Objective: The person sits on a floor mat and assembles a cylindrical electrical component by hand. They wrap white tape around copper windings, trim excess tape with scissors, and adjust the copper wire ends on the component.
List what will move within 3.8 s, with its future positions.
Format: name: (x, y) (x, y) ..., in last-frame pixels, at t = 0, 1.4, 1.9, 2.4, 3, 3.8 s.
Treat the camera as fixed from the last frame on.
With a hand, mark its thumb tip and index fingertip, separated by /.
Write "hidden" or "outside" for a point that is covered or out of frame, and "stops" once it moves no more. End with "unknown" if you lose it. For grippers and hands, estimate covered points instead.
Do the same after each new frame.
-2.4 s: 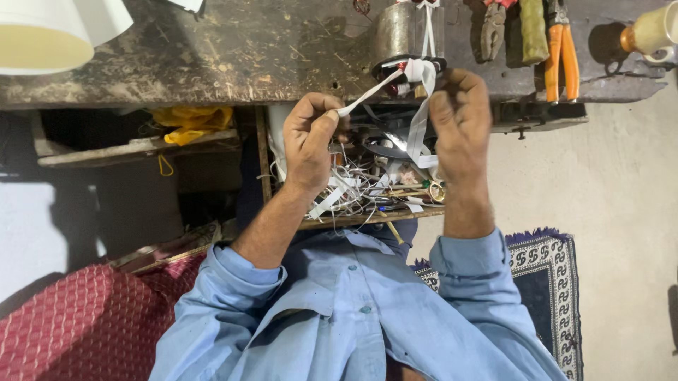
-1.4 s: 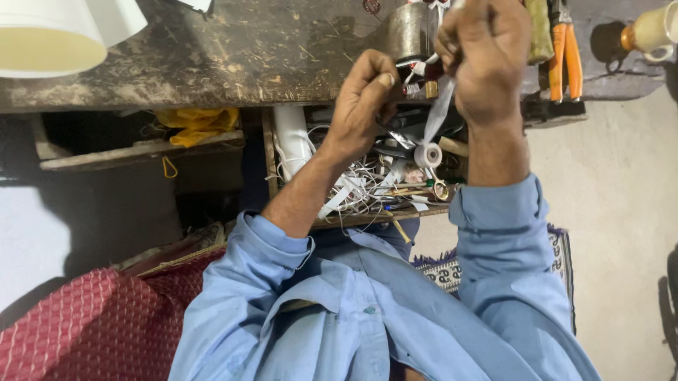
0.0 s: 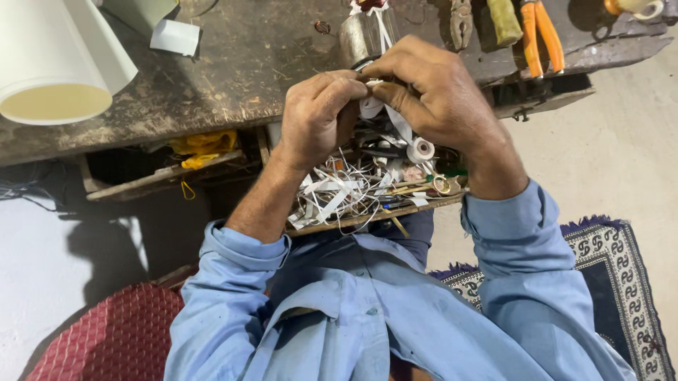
cylindrical metal component with copper windings: (368, 40) (365, 37) (354, 36) (360, 39) (360, 39) (368, 36)
roll of white cloth tape: (417, 146) (414, 142) (406, 134) (397, 121) (424, 151) (429, 151)
left hand: (358, 94)/(360, 91) (365, 104)/(350, 110) (368, 118)/(376, 112) (362, 111)/(366, 111) (376, 108)/(374, 53) (373, 97)/(368, 85)
right hand: (378, 85)/(379, 70) (387, 55)/(398, 51) (382, 26)/(379, 46) (370, 10)/(380, 30) (394, 37)/(398, 55) (377, 81)/(366, 68)

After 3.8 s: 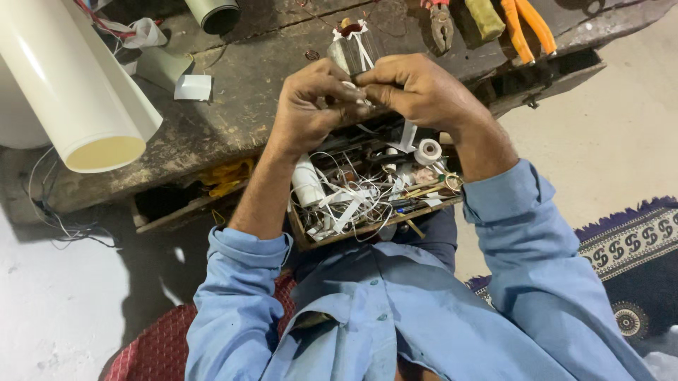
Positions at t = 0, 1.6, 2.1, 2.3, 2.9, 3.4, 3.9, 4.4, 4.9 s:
roll of white cloth tape: (426, 149) (412, 133) (431, 153) (333, 172) (430, 160) (413, 177) (417, 175) stops
large brass-handled scissors: hidden hidden hidden hidden hidden (480, 140) (364, 153) (350, 131) (348, 132)
left hand: (365, 108)/(358, 98) (340, 88)/(345, 103) (302, 84)/(306, 90) (280, 86)/(293, 101) (317, 98)/(297, 78) (335, 97)/(321, 74) (327, 81)/(326, 64) (335, 95)/(329, 89) (336, 88)/(333, 88)
right hand: (367, 93)/(355, 84) outside/(390, 36) (367, 96)/(367, 99) (388, 176)/(379, 165) (452, 186)/(444, 163) (514, 173)/(531, 144) (402, 202)/(379, 206) (378, 178)/(348, 186) (358, 178)/(345, 188)

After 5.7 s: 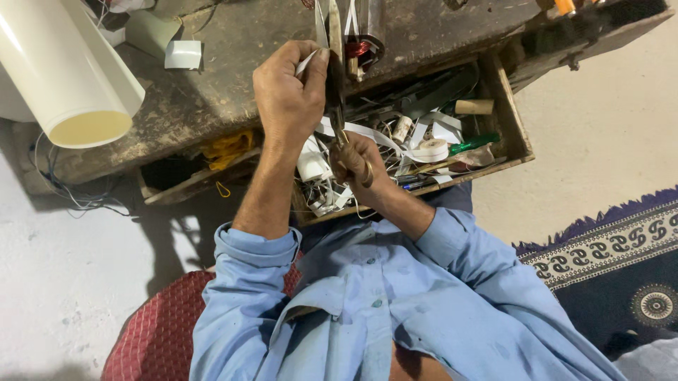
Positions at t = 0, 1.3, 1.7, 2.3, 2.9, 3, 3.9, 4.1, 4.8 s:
cylindrical metal component with copper windings: (360, 25) (360, 25) (360, 25) (360, 25) (348, 19) (338, 17) (349, 22) stops
roll of white cloth tape: (428, 151) (420, 152) (375, 139) (408, 135) (388, 120) (382, 116) (389, 138) stops
large brass-handled scissors: (337, 101) (471, 102) (478, 107) stops
left hand: (322, 51)/(317, 53) (360, 123)/(365, 121) (370, 120)/(369, 112) (370, 136)/(361, 111) (345, 73)/(322, 53) (350, 85)/(315, 51) (360, 98)/(367, 121) (364, 108)/(374, 116) (361, 107)/(367, 109)
right hand: (351, 151)/(335, 161) (488, 116)/(491, 93) (380, 146)/(384, 107) (446, 53)/(450, 46) (395, 28)/(377, 18) (379, 39)/(367, 31) (370, 120)/(370, 99) (373, 113)/(371, 92) (373, 113)/(371, 98)

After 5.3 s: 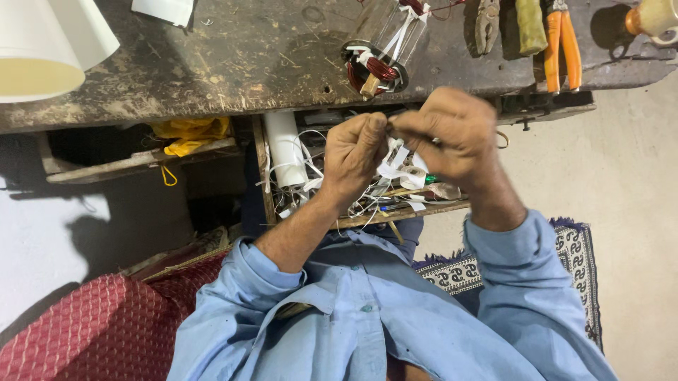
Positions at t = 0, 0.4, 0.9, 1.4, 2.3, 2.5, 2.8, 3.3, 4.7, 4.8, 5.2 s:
cylindrical metal component with copper windings: (388, 41) (388, 37) (384, 36) (382, 36) (383, 30) (377, 31) (376, 31) (379, 29) (379, 38) (379, 38) (377, 32)
roll of white cloth tape: (398, 165) (412, 155) (402, 150) (393, 152) (412, 165) (410, 166) (412, 164) (410, 167) (394, 168) (394, 163) (406, 135)
left hand: (371, 117)/(384, 144) (379, 104)/(381, 75) (382, 94)/(389, 67) (386, 86)/(398, 74) (374, 83)/(385, 67) (374, 78)/(388, 71) (377, 78)/(381, 68) (363, 84)/(370, 81) (362, 117)/(362, 141) (360, 118)/(364, 137) (360, 103)/(360, 87)
right hand: (396, 128)/(399, 117) (430, 64)/(419, 59) (411, 62)/(400, 57) (408, 72)/(390, 60) (415, 66)/(399, 58) (405, 66)/(392, 56) (404, 62)/(394, 61) (412, 62)/(392, 50) (378, 141)/(380, 125) (380, 135)/(382, 120) (413, 68)/(409, 55)

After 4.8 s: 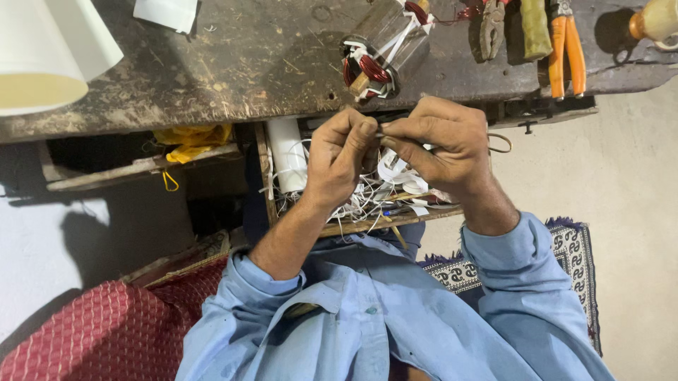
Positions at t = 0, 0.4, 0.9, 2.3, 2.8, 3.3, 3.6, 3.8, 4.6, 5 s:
roll of white cloth tape: (400, 171) (416, 149) (402, 145) (404, 171) (399, 155) (409, 161) (408, 159) (409, 159) (416, 161) (416, 167)
left hand: (366, 125)/(370, 144) (365, 110)/(365, 93) (369, 99)/(382, 68) (357, 142)/(360, 143) (388, 131)/(377, 106) (387, 123)/(390, 115) (376, 119)/(366, 120) (368, 121)/(361, 123) (357, 140)/(359, 114) (360, 135)/(363, 109)
right hand: (386, 143)/(389, 129) (421, 77)/(418, 64) (404, 68)/(391, 54) (398, 153)/(396, 142) (413, 134)/(415, 130) (413, 115)/(409, 109) (462, 45)/(460, 42) (464, 37)/(458, 29) (459, 110)/(458, 102) (465, 103)/(461, 96)

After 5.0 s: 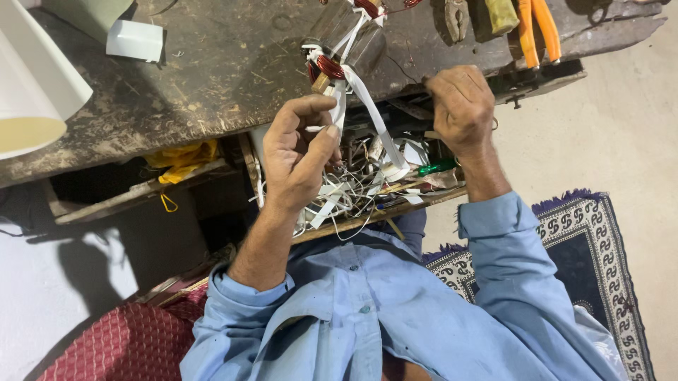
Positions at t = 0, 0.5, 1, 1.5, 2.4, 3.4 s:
roll of white cloth tape: (392, 156) (387, 155) (386, 154) (385, 153) (384, 153) (376, 139)
short thin copper wire: (407, 72) (382, 93) (371, 70) (366, 67) (336, 56) hidden
left hand: (331, 132)/(330, 106) (342, 99)/(319, 61) (341, 80)/(318, 19) (318, 104)/(304, 84) (345, 85)/(353, 73) (321, 132)/(325, 130)
right hand: (438, 85)/(432, 80) (404, 92)/(409, 86) (398, 75)/(396, 67) (390, 84)/(386, 68) (361, 61)/(358, 57) (405, 55)/(414, 50)

